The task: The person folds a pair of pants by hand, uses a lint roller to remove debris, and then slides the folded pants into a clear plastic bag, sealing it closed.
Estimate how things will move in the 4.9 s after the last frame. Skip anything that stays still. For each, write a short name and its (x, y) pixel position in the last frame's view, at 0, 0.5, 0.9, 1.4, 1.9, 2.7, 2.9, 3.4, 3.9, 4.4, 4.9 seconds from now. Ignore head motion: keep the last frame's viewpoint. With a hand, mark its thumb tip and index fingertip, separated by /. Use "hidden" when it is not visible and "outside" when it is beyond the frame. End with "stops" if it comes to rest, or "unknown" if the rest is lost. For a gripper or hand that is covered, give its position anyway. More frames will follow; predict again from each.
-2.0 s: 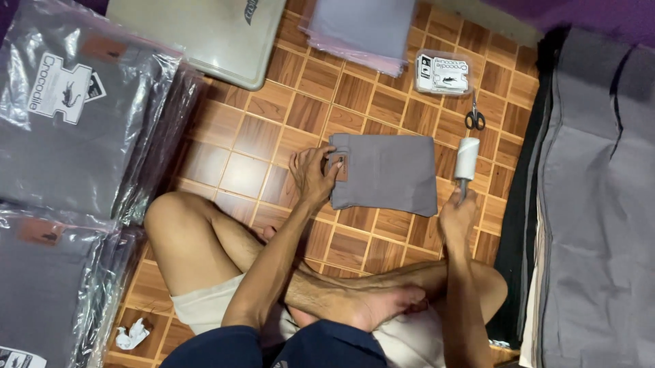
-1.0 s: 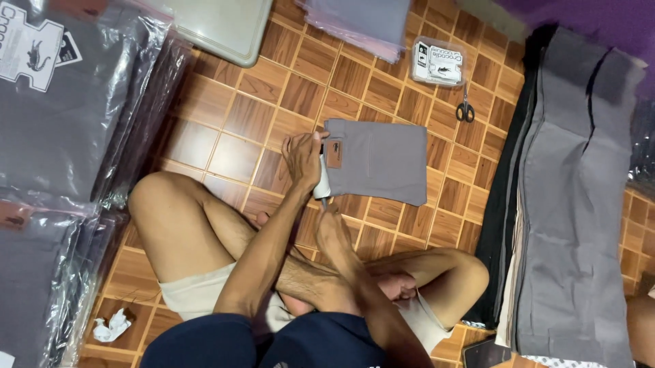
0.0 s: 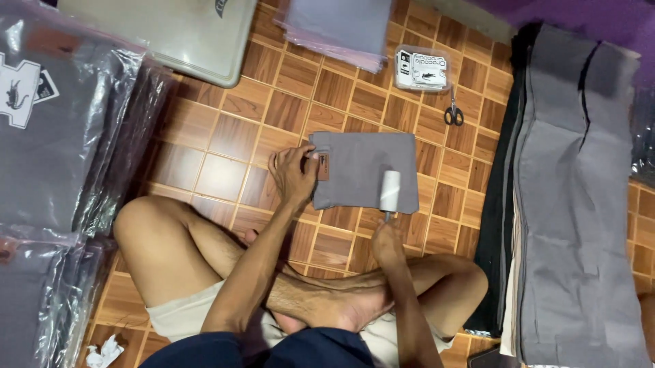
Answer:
folded grey pants: (364, 171) (364, 171) (364, 171) (364, 171) (364, 171) (364, 171) (364, 171) (364, 176) (377, 173) (393, 187) (402, 192)
lint roller: (390, 195) (314, 195) (343, 190) (394, 173) (337, 159) (406, 157) (404, 159) (413, 155) (505, 181) (497, 170) (486, 177)
left hand: (317, 157)/(314, 149) (306, 150)/(315, 148) (310, 152)/(316, 150) (317, 159)/(314, 151) (314, 161)/(310, 150) (316, 161)/(311, 148) (315, 160)/(307, 147) (327, 169)/(319, 147) (354, 169)/(346, 135) (366, 220)/(346, 184) (353, 214)/(348, 183)
right hand: (379, 225)/(385, 226) (312, 224)/(322, 226) (343, 220)/(344, 223) (383, 194)/(386, 207) (330, 184)/(336, 195) (400, 180)/(404, 190) (398, 180)/(400, 192) (422, 183)/(418, 186) (511, 173)/(518, 171) (485, 169)/(490, 180) (404, 187)/(421, 187)

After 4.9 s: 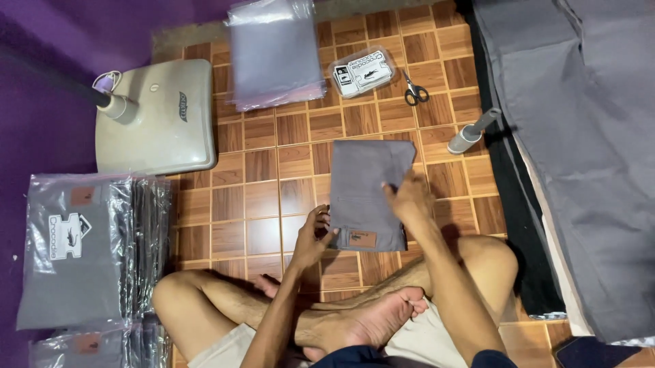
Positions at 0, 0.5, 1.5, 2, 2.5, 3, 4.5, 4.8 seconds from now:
folded grey pants: (369, 193) (374, 185) (357, 185) stops
clear plastic zip bag: (275, 53) (275, 53) (269, 65) (260, 143) (270, 250) (247, 257) (240, 239) (226, 235)
clear plastic zip bag: hidden hidden hidden (265, 127) (265, 127) (265, 127) (286, 64) (287, 59)
left hand: (339, 230)/(326, 205) (344, 229)/(340, 208) (338, 225)/(333, 213) (337, 223)/(333, 214) (336, 211)/(340, 200) (267, 239)/(269, 226) (276, 207)/(276, 209) (258, 207)/(267, 201)
right hand: (387, 184)/(409, 175) (398, 182)/(410, 166) (296, 104)/(283, 96) (300, 182)/(291, 175) (343, 264)/(323, 258) (335, 238)/(333, 229) (298, 99)/(287, 85) (292, 66)/(289, 70)

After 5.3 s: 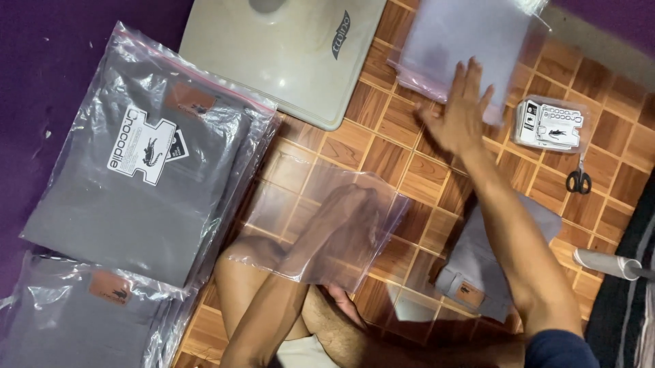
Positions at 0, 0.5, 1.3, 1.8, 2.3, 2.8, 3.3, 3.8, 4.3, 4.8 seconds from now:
folded grey pants: (486, 254) (486, 254) (486, 254) (486, 254) (486, 254) (486, 254) (486, 254) (486, 254) (484, 255) (465, 244)
clear plastic zip bag: (322, 223) (322, 244) (349, 204) (321, 189) (323, 187) (326, 192) (327, 212) (338, 218) (341, 215) (340, 212)
left hand: (373, 199)/(387, 199) (399, 236)/(395, 222) (309, 174)/(306, 149) (394, 229)/(379, 210) (375, 218)/(376, 215) (393, 230)/(376, 223) (369, 236)/(377, 239) (383, 232)/(395, 232) (382, 227)/(396, 224) (386, 234)/(401, 231)
right hand: (421, 105)/(463, 68) (372, 276)/(379, 242) (403, 244)/(398, 239) (383, 228)/(378, 226) (382, 227)/(386, 221) (370, 236)/(380, 224) (384, 237)/(393, 236) (469, 248)/(496, 236) (472, 267)/(516, 261) (473, 257)/(485, 243)

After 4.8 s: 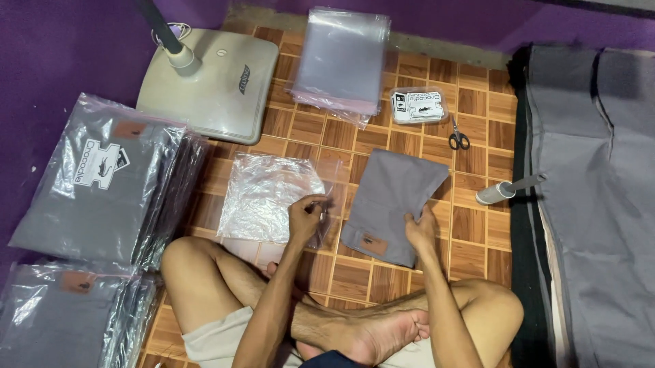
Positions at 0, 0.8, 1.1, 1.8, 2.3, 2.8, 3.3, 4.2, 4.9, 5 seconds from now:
folded grey pants: (394, 205) (419, 201) (377, 232) (387, 228) (387, 239) (381, 235) (384, 218) (375, 209) (362, 192) (365, 189)
clear plastic zip bag: (278, 198) (286, 197) (286, 202) (299, 182) (318, 190) (329, 179) (320, 179) (296, 183) (310, 164) (311, 158)
left hand: (322, 210)/(332, 203) (332, 220)/(342, 207) (330, 222)/(340, 206) (335, 246)/(353, 216) (346, 240)/(377, 221) (349, 236)/(365, 220) (356, 236)/(353, 222) (329, 219)/(329, 211) (332, 222)/(327, 217) (338, 220)/(328, 214)
right hand: (407, 217)/(419, 206) (414, 224)/(424, 198) (390, 241)/(384, 223) (394, 240)/(390, 223) (393, 246)/(385, 233) (389, 247)/(379, 227) (406, 227)/(434, 218) (405, 216)/(405, 217) (393, 216)/(396, 217) (394, 214)/(396, 215)

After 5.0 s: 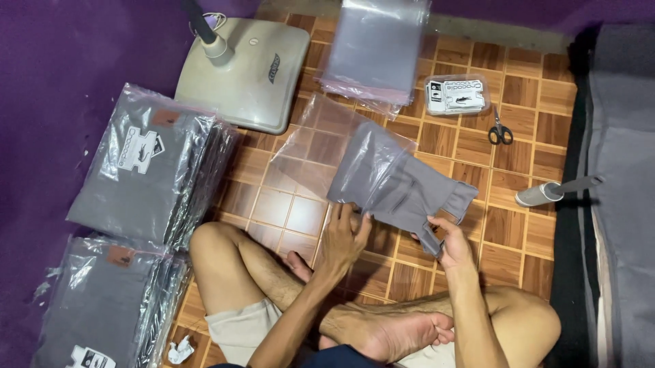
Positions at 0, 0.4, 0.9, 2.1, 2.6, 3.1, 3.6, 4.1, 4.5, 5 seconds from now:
folded grey pants: (397, 184) (402, 187) (409, 188) (368, 197) (362, 199) (366, 208) (363, 191) (363, 190) (349, 178) (345, 173)
clear plastic zip bag: (341, 151) (338, 152) (343, 150) (375, 200) (368, 202) (370, 209) (369, 194) (369, 192) (355, 181) (349, 176)
left hand: (366, 215)/(357, 209) (381, 197)/(380, 181) (371, 203)/(369, 190) (397, 261)/(392, 251) (315, 196)/(304, 190) (318, 196)/(309, 186) (311, 195)/(303, 185) (309, 196)/(305, 187) (307, 196)/(300, 186) (319, 199)/(307, 182)
right hand: (427, 212)/(430, 213) (421, 216)/(430, 211) (415, 212)/(430, 214) (389, 217)/(403, 215) (393, 220)/(408, 206) (407, 247)/(403, 242) (394, 215)/(411, 193) (411, 222)/(411, 219) (402, 220)/(401, 202) (391, 224)/(405, 198)

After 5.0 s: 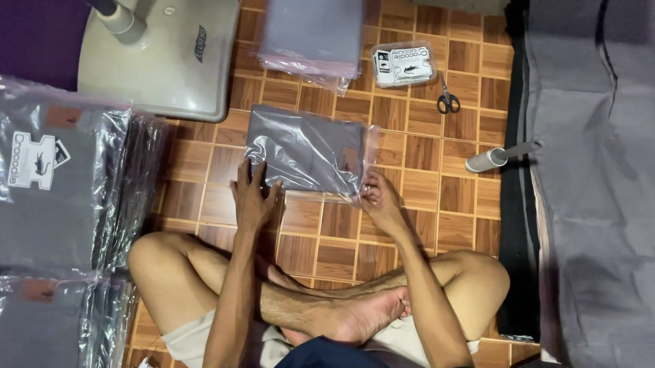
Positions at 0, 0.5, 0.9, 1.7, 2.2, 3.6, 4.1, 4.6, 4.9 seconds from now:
black and white Crocodile tags: (406, 64) (406, 64) (406, 64) (414, 72) (405, 65) (415, 77) (413, 75) (417, 78) (432, 73)
left hand: (281, 181)/(265, 163) (365, 218)/(359, 200) (370, 221)/(363, 201) (376, 227)/(366, 205) (370, 227)/(361, 207) (370, 227)/(360, 206) (370, 228)/(361, 206) (371, 225)/(362, 205) (373, 220)/(363, 198)
right hand: (359, 198)/(371, 170) (399, 191)/(404, 173) (385, 150)/(394, 143) (388, 100)/(402, 105) (394, 89)/(399, 90) (419, 100)/(425, 96) (422, 102)/(434, 76) (423, 98)/(429, 86) (438, 89)/(444, 81)

